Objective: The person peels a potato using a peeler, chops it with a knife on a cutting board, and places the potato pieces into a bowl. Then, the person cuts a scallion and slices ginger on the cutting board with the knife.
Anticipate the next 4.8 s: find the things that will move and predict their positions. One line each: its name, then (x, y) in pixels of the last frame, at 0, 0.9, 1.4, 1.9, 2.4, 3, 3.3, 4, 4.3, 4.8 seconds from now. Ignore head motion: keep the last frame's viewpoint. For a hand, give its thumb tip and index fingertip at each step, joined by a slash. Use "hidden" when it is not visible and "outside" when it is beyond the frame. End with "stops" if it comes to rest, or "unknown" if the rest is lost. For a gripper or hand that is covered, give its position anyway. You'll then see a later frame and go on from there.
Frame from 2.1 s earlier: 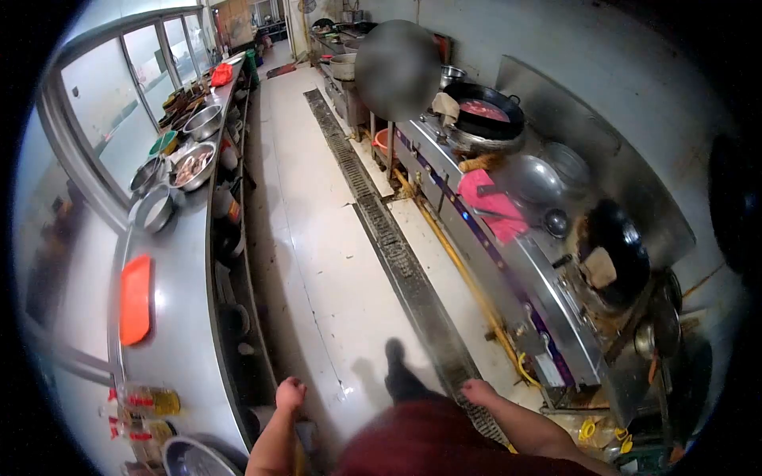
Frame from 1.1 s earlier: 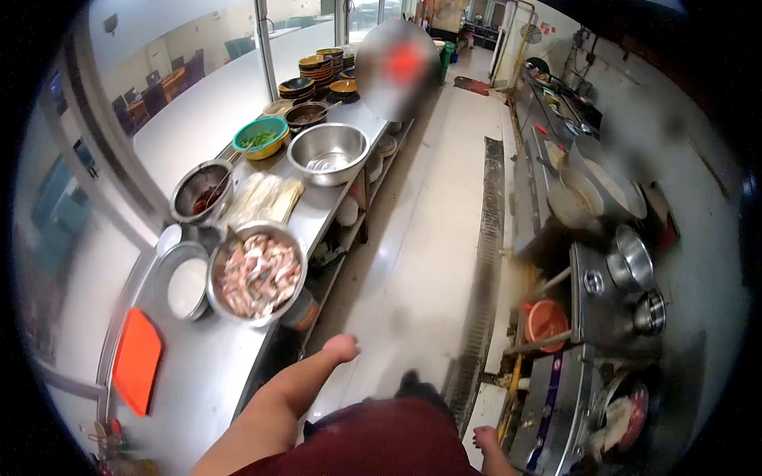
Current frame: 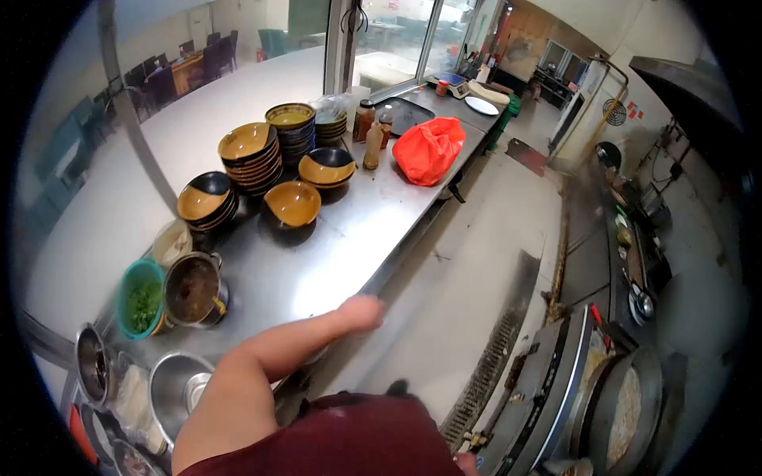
yellow patterned bowl: (289, 115) hidden hidden (503, 123) (576, 322) outside outside hidden hidden hidden
left hand: (378, 321)/(375, 312) (311, 123)/(305, 119) (379, 108)/(375, 104) (496, 141)/(495, 136) (555, 306)/(557, 307) outside outside unknown
right hand: (455, 455)/(455, 459) (501, 284)/(501, 289) (501, 280)/(500, 287) (514, 347)/(510, 354) (424, 435)/(420, 434) outside outside unknown

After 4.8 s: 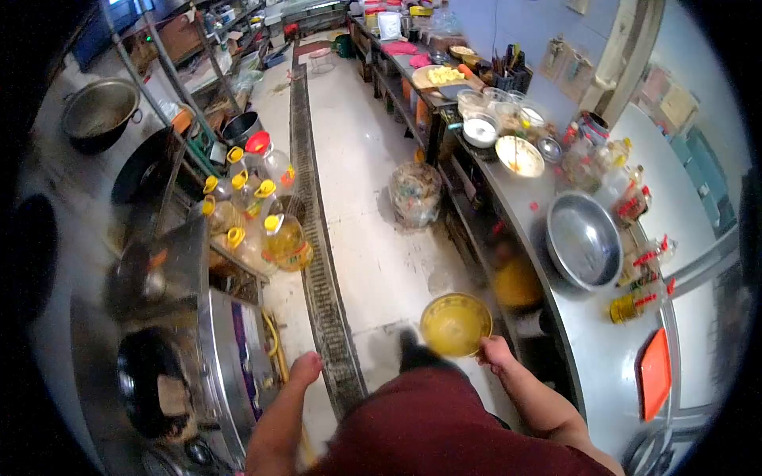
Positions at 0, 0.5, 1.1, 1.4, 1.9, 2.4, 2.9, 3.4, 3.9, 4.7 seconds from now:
yellow patterned bowl: (456, 325) (350, 137) (385, 68) (398, 56) (422, 56) stops
steel cleaver: (452, 90) (452, 90) (452, 90) (452, 90) (458, 100) (440, 91) (428, 80) (431, 62) (430, 54) (456, 89)
chopped potato pieces: (444, 75) (444, 75) (444, 75) (444, 75) (444, 75) (445, 75) (445, 76) (440, 58) (426, 58) (422, 57)
left hand: (323, 363)/(318, 360) (311, 178)/(310, 181) (370, 69)/(373, 73) (386, 58)/(388, 62) (409, 56)/(409, 61) (426, 75)/(443, 68) (429, 75)/(444, 67) (429, 55)/(439, 46) (422, 55)/(426, 49) (451, 78)/(462, 73)
right hand: (479, 340)/(474, 346) (373, 139)/(373, 145) (403, 74)/(403, 77) (432, 84)/(439, 85) (430, 97)/(441, 96) (421, 85)/(420, 86) (416, 78)/(418, 78) (418, 58)/(420, 58) (417, 49)/(418, 51) (440, 86)/(441, 87)

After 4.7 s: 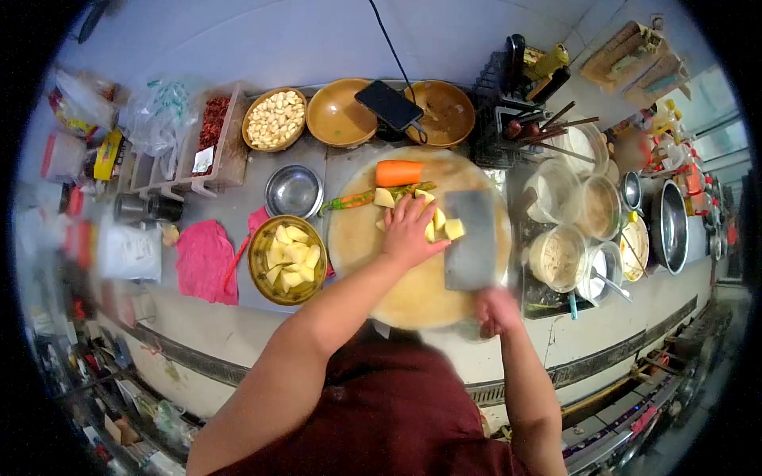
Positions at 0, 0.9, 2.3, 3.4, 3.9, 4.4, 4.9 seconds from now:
yellow patterned bowl: (287, 259) (287, 259) (287, 259) (282, 261) (296, 268) (503, 401) (607, 406)
steel cleaver: (469, 243) (410, 280) (421, 270) (447, 266) (450, 263) (455, 283) (455, 283)
chopped potato pieces: (290, 258) (290, 258) (290, 258) (284, 259) (295, 264) (507, 400) (610, 406)
left hand: (444, 244)/(433, 203) (405, 288)/(393, 251) (417, 255)/(409, 230) (249, 280)/(238, 267) (275, 301)/(282, 289) (470, 421)/(477, 409) (606, 406)/(602, 407)
right hand: (483, 294)/(483, 292) (434, 343)/(428, 333) (445, 325)/(440, 318) (439, 328)/(448, 304) (442, 324)/(448, 304) (520, 432)/(509, 423) (601, 431)/(594, 427)

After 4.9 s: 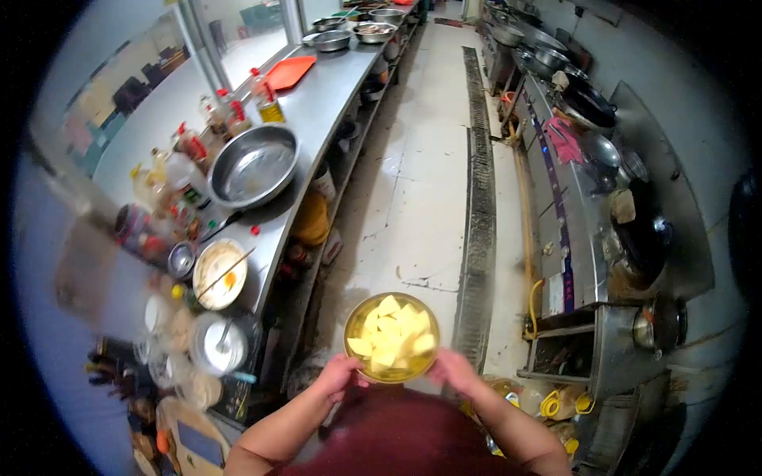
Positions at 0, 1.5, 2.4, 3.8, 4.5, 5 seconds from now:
yellow patterned bowl: (392, 338) (361, 51) (361, 51) (361, 51) (361, 51) hidden
chopped potato pieces: (392, 334) (361, 50) (361, 50) (361, 50) (361, 50) hidden
small shallow steel bowl: hidden (506, 32) (506, 32) (499, 42) (406, 102) (389, 256)
left hand: (362, 363)/(371, 362) (388, 59)/(389, 65) (404, 153)/(404, 155) (466, 103)/(466, 108) (497, 188)/(498, 194) (500, 248)/(500, 248)
right hand: (436, 351)/(425, 359) (474, 139)/(477, 144) (453, 89)/(451, 92) (500, 62)/(502, 64) (404, 116)/(398, 119) (378, 267)/(372, 277)

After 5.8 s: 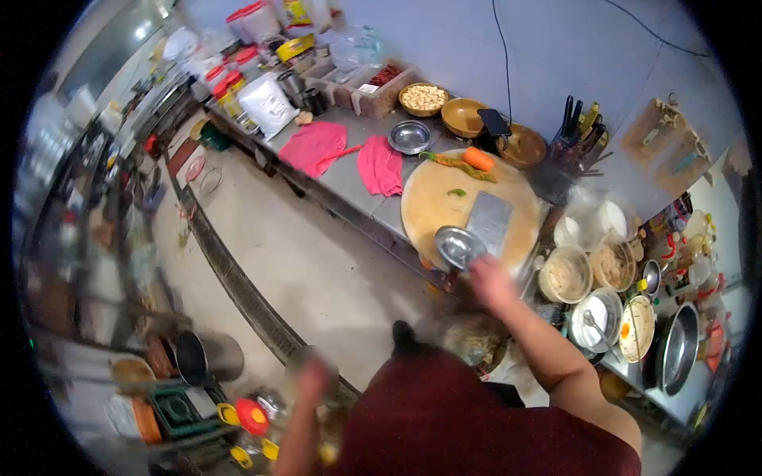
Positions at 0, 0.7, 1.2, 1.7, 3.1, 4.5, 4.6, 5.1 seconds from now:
small shallow steel bowl: (458, 248) (422, 180) (486, 180) (499, 197) stops
smaller pink cloth: (380, 165) (379, 152) (370, 146) (363, 148) stops
long scallion: hidden hidden hidden hidden hidden (135, 239) (131, 236) (137, 217)
left hand: (325, 369)/(322, 363) (379, 176)/(391, 168) (362, 160)/(369, 151) (277, 223)/(278, 220) (168, 249)/(170, 254) (148, 211)/(149, 210) (149, 210)/(150, 209) (157, 202)/(159, 203)
right hand: (475, 273)/(471, 267) (423, 218)/(422, 211) (475, 203)/(477, 197) (392, 167)/(395, 154) (187, 155)/(188, 157) (138, 232)/(139, 232) (135, 228)/(136, 228) (145, 201)/(145, 201)

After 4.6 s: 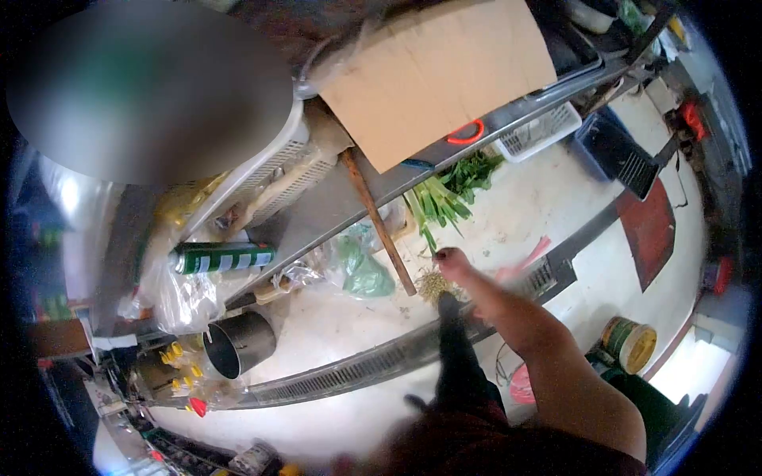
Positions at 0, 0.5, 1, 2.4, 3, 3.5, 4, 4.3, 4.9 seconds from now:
long scallion: (423, 225) (452, 295) hidden outside (318, 389) (274, 430) outside outside outside
left hand: (350, 447)/(352, 447) (369, 453)/(370, 450) outside outside (466, 470)/(472, 466) outside outside outside outside
right hand: (435, 262)/(435, 264) (481, 344)/(486, 337) (500, 331)/(501, 343) outside (346, 396)/(347, 386) (283, 427)/(281, 420) outside outside outside

